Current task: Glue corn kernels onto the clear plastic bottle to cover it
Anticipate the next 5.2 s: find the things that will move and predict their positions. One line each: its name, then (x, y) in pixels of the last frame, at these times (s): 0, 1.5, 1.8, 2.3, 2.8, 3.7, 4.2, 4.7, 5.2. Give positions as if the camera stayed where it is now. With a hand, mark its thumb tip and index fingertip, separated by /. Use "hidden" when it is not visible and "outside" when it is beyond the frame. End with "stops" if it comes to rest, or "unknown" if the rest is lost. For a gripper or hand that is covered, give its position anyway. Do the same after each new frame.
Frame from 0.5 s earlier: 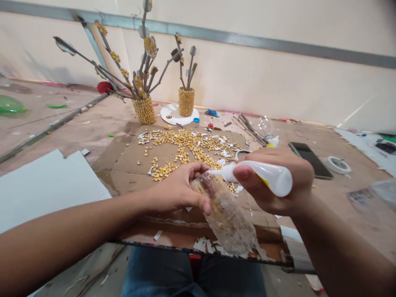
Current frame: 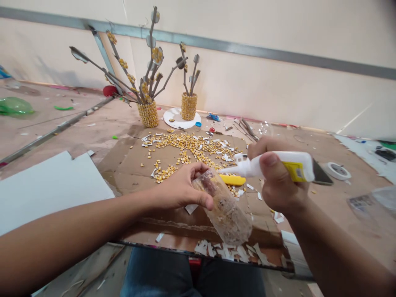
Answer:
white glue bottle with yellow label: (272, 167) (267, 175) (252, 170) (251, 158) (253, 162) (247, 167) (255, 165) (249, 168) (250, 168)
left hand: (222, 212)/(214, 180) (222, 222)/(216, 184) (223, 217)/(216, 182) (223, 209)/(212, 175) (222, 208)/(213, 177) (223, 209)/(214, 175) (222, 207)/(212, 175) (219, 212)/(214, 174) (220, 211)/(213, 174)
right hand: (257, 155)/(257, 174) (260, 199)/(250, 175) (239, 171)/(241, 165) (239, 168)/(237, 161) (236, 163)/(240, 166) (229, 163)/(235, 172) (239, 162)/(241, 168) (234, 171)/(232, 163) (236, 170)/(236, 162)

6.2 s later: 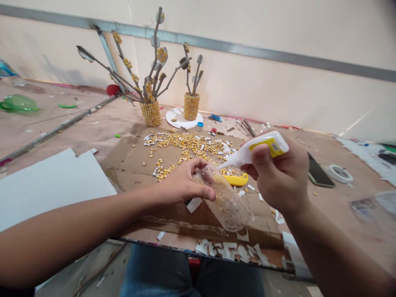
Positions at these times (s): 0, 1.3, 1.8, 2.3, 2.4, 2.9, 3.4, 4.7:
clear plastic bottle: (222, 197) (223, 206) (222, 204) (222, 198) (222, 199) (223, 199) (223, 200) (221, 211)
white glue bottle with yellow label: (257, 150) (267, 175) (257, 160) (259, 160) (258, 162) (255, 163) (255, 163) (262, 165)
left hand: (224, 202)/(212, 174) (224, 214)/(214, 179) (223, 208)/(214, 176) (226, 202)/(213, 175) (226, 201)/(213, 175) (224, 199)/(213, 174) (225, 202)/(213, 174) (215, 208)/(218, 175)
right hand: (248, 147)/(245, 155) (248, 196)/(266, 173) (242, 160)/(247, 160) (242, 154)/(248, 163) (240, 155)/(249, 164) (237, 155)/(252, 166) (237, 158)/(250, 166) (253, 170)/(252, 161)

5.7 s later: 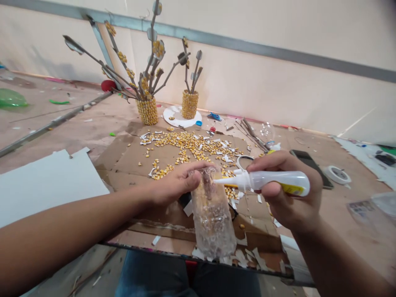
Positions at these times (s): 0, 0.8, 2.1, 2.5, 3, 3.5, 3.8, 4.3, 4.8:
clear plastic bottle: (212, 213) (225, 203) (220, 215) (217, 217) (217, 217) (216, 216) (215, 212) (215, 213) (214, 207)
white glue bottle with yellow label: (267, 181) (266, 179) (279, 183) (276, 191) (279, 200) (272, 186) (274, 196) (264, 185) (269, 192)
left hand: (203, 176)/(219, 173) (218, 216)/(210, 175) (209, 199)/(222, 171) (206, 190)/(224, 172) (204, 189)/(223, 172) (202, 188)/(221, 170) (203, 187)/(223, 168) (203, 192)/(222, 170) (200, 184)/(219, 164)
right hand: (261, 191)/(250, 173) (255, 178)/(252, 173) (269, 194)/(262, 172) (262, 205)/(255, 182) (263, 214)/(256, 192) (257, 199)/(252, 176) (261, 211)/(249, 190) (251, 197)/(246, 176) (255, 208)/(247, 187)

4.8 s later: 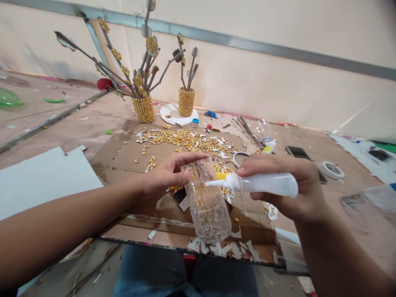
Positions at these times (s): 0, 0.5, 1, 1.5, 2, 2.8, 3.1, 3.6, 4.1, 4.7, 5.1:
clear plastic bottle: (207, 200) (208, 199) (210, 192) (215, 189) (215, 190) (209, 192) stops
white glue bottle with yellow label: (257, 183) (257, 182) (267, 171) (265, 165) (268, 172) (261, 178) (260, 179) (258, 179) (261, 173) (257, 184) (259, 185)
left hand: (192, 178)/(212, 160) (192, 180)/(210, 159) (198, 184)/(206, 163) (200, 190)/(200, 163) (197, 194)/(199, 164) (193, 173)/(210, 154) (192, 174)/(210, 156) (192, 174)/(210, 156) (192, 174)/(210, 156) (192, 177)/(210, 157) (191, 177)/(208, 154)
right hand: (244, 199)/(236, 179) (243, 197)/(237, 174) (255, 173)/(248, 168) (251, 167)/(245, 166) (254, 170)/(255, 176) (258, 193)/(248, 173) (256, 195)/(247, 173) (255, 194)/(244, 171) (251, 184)/(247, 163) (252, 201)/(239, 178) (256, 203)/(242, 180)

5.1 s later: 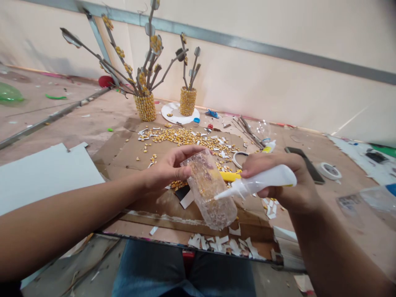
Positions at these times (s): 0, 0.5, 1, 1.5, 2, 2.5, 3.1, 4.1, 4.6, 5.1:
clear plastic bottle: (209, 190) (211, 189) (180, 133) (176, 137) (163, 133) (166, 131) stops
white glue bottle with yellow label: (260, 181) (257, 171) (247, 139) (234, 146) (244, 143) (248, 142) (243, 138) (248, 143) (250, 146) (247, 158)
left hand: (193, 174)/(209, 152) (191, 176)/(209, 153) (157, 113)/(179, 103) (177, 143)/(183, 112) (168, 139)/(174, 109) (164, 127)/(169, 102) (189, 162)/(203, 159) (191, 165)/(192, 168) stops
right hand: (256, 198)/(243, 177) (253, 183)/(244, 165) (243, 146)/(247, 143) (231, 152)/(236, 153) (242, 147)/(246, 147) (247, 146)/(250, 146) (243, 147)/(247, 145) (233, 137)/(240, 134) (247, 152)/(252, 153) (246, 162)/(245, 155)

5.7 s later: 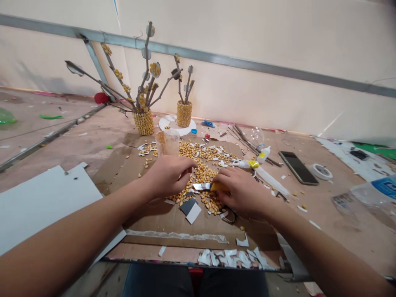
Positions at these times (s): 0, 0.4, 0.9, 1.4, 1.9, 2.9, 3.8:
yellow utility knife: (215, 186) (243, 164) (231, 173) (237, 182) (229, 197) (227, 214) (254, 190)
single yellow corn kernel: hidden hidden hidden hidden (216, 189) (219, 212) hidden
left hand: (188, 171)/(195, 170) (192, 179)/(199, 184) (198, 196)/(204, 202) (218, 190)/(220, 192) (224, 191)/(213, 192) (225, 215)/(214, 218) (169, 149)/(167, 116)
right hand: (220, 191)/(217, 188) (237, 167)/(237, 170) (230, 176)/(233, 180) (219, 186)/(220, 193) (226, 205)/(235, 202) (228, 218)/(234, 209) (227, 191)/(229, 194)

